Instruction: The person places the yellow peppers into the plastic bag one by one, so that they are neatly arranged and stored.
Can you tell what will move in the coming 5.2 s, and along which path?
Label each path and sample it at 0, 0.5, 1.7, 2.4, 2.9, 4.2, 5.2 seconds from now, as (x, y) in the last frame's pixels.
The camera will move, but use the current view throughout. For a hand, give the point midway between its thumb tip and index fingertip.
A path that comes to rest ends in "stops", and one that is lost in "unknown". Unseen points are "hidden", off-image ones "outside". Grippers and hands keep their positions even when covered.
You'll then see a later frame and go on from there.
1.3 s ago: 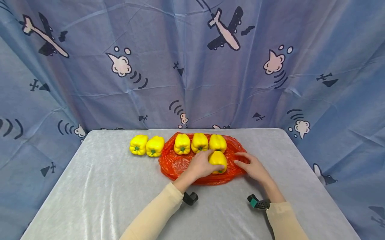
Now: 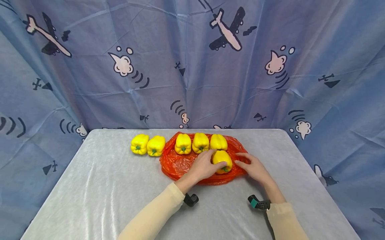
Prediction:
yellow bell pepper: (156, 146) (156, 146) (156, 146) (157, 145) (158, 146) (157, 143) (171, 143)
left hand: (227, 155) (215, 151) (172, 137) (167, 139) (169, 142) (169, 140) (182, 140)

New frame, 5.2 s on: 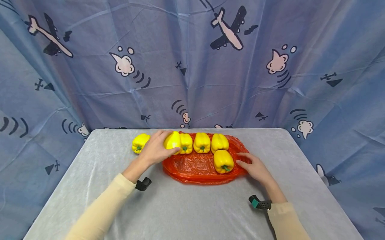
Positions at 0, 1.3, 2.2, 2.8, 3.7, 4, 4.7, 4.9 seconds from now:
yellow bell pepper: (172, 143) (197, 158) (204, 161) stops
left hand: (183, 139) (208, 154) (214, 156) (214, 154) (186, 145) (174, 141) (155, 134) (151, 133)

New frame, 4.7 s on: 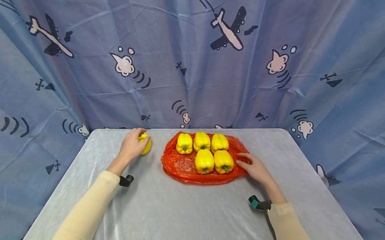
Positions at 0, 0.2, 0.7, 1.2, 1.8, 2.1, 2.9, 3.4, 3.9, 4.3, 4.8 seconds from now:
yellow bell pepper: (143, 144) (143, 144) (143, 144) (143, 145) (143, 146) (147, 145) (158, 144) (165, 145) (176, 152) (179, 157) (183, 160)
left hand: (155, 134) (151, 133) (150, 135) (150, 137) (153, 138) (156, 137) (167, 136) (175, 138) (185, 144) (190, 149) (193, 152)

